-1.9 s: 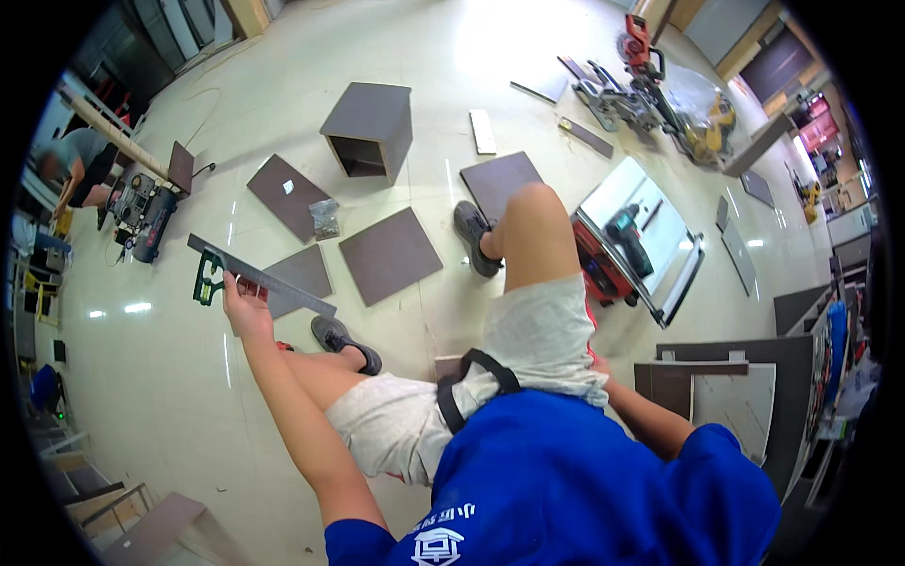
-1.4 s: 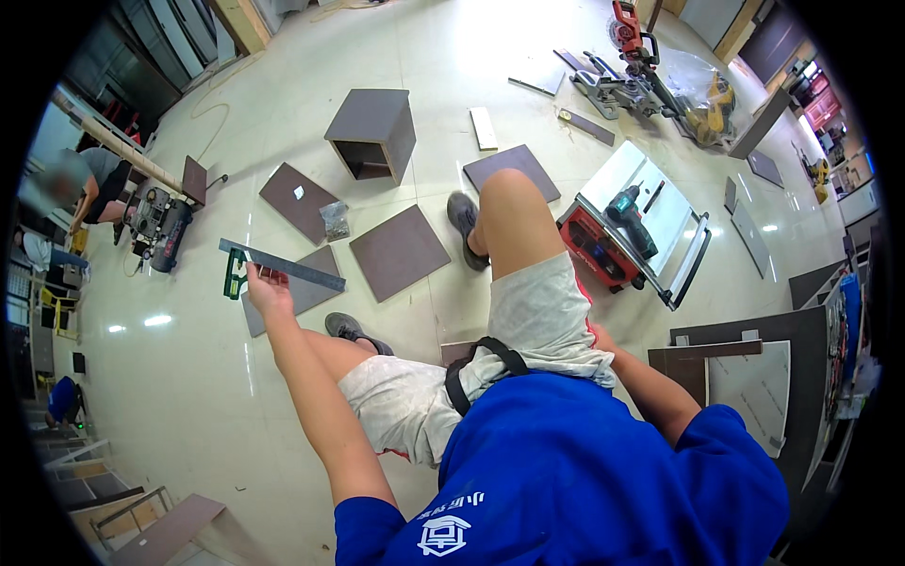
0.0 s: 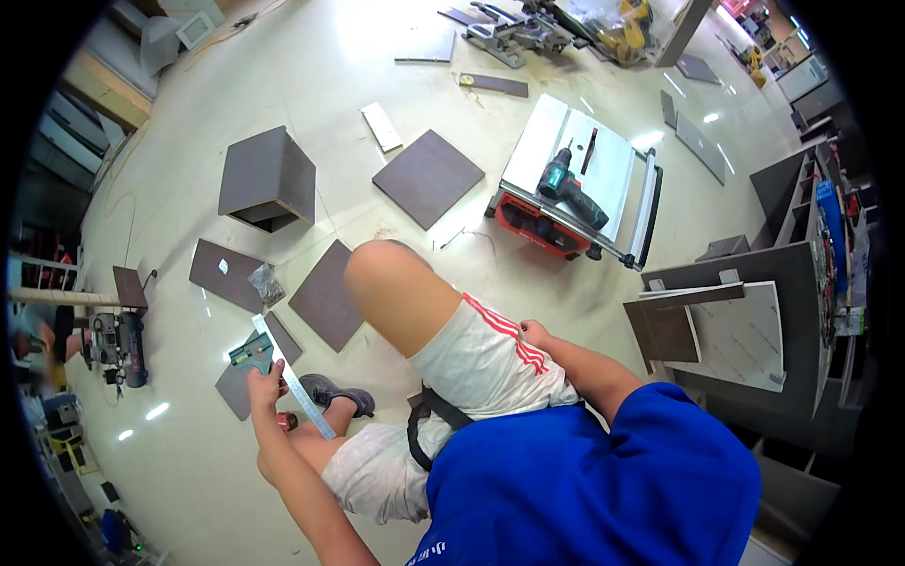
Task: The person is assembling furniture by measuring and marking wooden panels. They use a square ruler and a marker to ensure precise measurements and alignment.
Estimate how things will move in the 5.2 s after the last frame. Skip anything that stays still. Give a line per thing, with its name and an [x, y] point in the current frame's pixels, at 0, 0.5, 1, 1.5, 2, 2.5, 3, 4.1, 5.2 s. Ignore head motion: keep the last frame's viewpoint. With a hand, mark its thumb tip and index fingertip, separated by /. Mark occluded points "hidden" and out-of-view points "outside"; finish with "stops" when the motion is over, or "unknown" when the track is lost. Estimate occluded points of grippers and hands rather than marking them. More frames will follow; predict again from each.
combination square with green head and steel ruler: [274, 358] [293, 372] [305, 350] [312, 332] stops
white marker pen: [451, 239] [451, 239] [469, 242] [448, 235] [390, 256] stops
left hand: [276, 358]/[274, 369] [297, 364]/[300, 374] [310, 350]/[313, 357] [317, 334]/[319, 338] stops
right hand: [513, 331]/[515, 331] [493, 294]/[494, 297] [468, 235]/[472, 246] [450, 233]/[455, 236] [396, 260]/[399, 260] [396, 261]/[400, 260] [395, 261]/[399, 260] stops

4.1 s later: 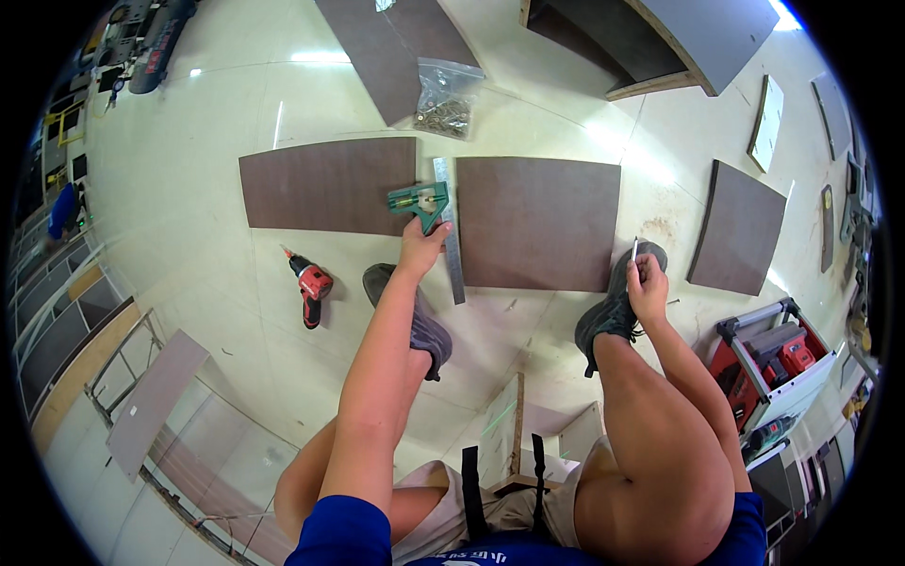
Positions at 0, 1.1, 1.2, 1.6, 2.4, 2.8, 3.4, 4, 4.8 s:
white marker pen: [633, 253] [637, 252] [638, 252] [637, 255] [639, 255] [639, 257] [639, 257] [618, 199] [494, 168]
right hand: [631, 263]/[635, 265] [635, 263]/[632, 255] [635, 263]/[632, 255] [635, 263]/[633, 253] [638, 264]/[634, 254] [639, 263]/[636, 254] [638, 264]/[635, 254] [600, 198]/[608, 188] [483, 164]/[487, 159]

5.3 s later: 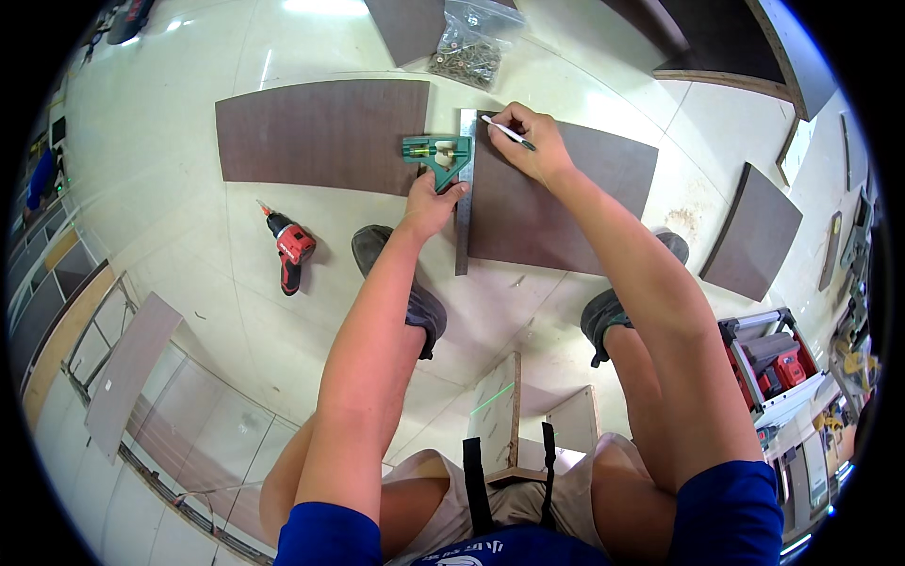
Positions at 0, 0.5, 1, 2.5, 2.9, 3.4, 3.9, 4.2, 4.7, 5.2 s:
combination square with green head and steel ruler: [457, 161] [458, 161] [454, 161] [454, 162] [454, 161] [453, 162] [453, 162] [453, 162] [453, 161] [439, 183]
white marker pen: [508, 133] [507, 135] [502, 145] [502, 144] [501, 144] [502, 145] [503, 145] [502, 145] [503, 144] [571, 136]
left hand: [464, 186]/[459, 183] [464, 187]/[458, 184] [464, 186]/[458, 182] [462, 186]/[458, 181] [463, 187]/[458, 182] [464, 186]/[458, 182] [464, 186]/[457, 183] [464, 185]/[457, 183] [465, 186]/[458, 182] [452, 203]/[446, 203]
right hand: [494, 131]/[499, 129] [492, 135]/[500, 133] [489, 146]/[501, 142] [487, 144]/[501, 143] [486, 145]/[501, 143] [486, 142]/[502, 142] [485, 145]/[500, 141] [487, 144]/[502, 141] [487, 141]/[501, 139] [554, 128]/[554, 130]

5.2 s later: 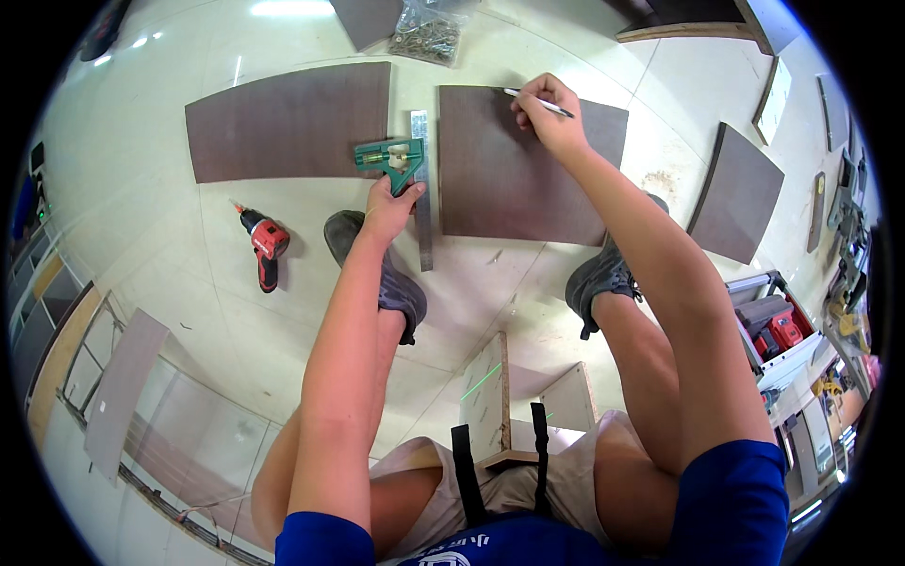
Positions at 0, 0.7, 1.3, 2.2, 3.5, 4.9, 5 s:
combination square with green head and steel ruler: [410, 163] [408, 117] [414, 172] [429, 182] stops
white marker pen: [539, 103] [538, 138] [459, 150] [509, 190] [476, 248] [473, 236] [473, 237]
left hand: [424, 181]/[418, 183] [422, 145]/[414, 139] [389, 146]/[380, 128] [429, 203]/[424, 197] [436, 195]/[428, 200] stops
right hand: [521, 97]/[521, 99] [524, 127]/[519, 129] [419, 158]/[417, 144] [502, 174]/[485, 168] [460, 244]/[472, 238] [458, 233]/[467, 226] [458, 233]/[468, 226]

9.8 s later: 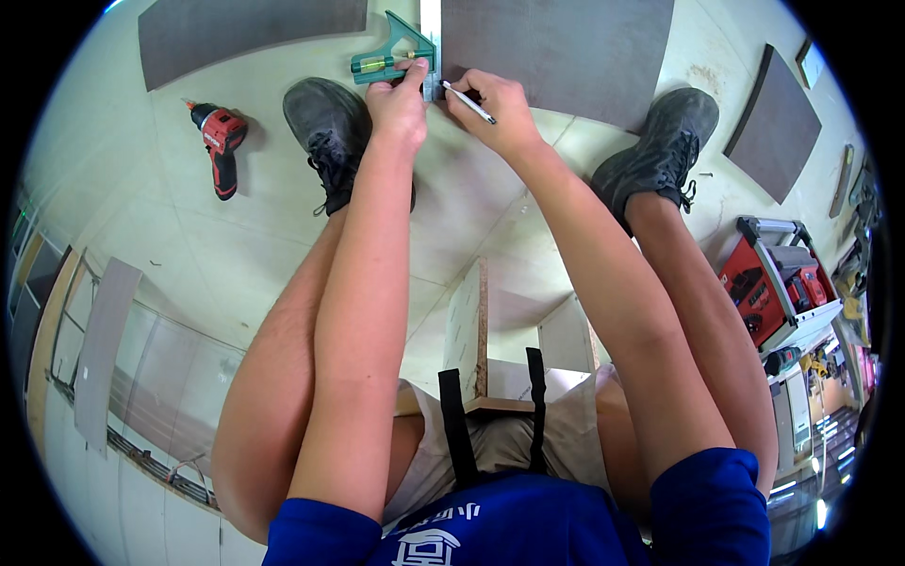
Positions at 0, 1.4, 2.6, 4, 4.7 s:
combination square with green head and steel ruler: [416, 45] [413, 33] [400, 26] [400, 26] [403, 9]
white marker pen: [470, 102] [798, 307] [709, 489] [726, 546] hidden
left hand: [421, 62]/[412, 64] [407, 69]/[395, 86] [382, 450]/[379, 450] [336, 60]/[311, 49] [421, 65]/[384, 32]
right hand: [452, 100]/[462, 95] [821, 331]/[804, 299] [716, 487]/[745, 484] [745, 520]/[777, 521] [739, 545]/[762, 540]

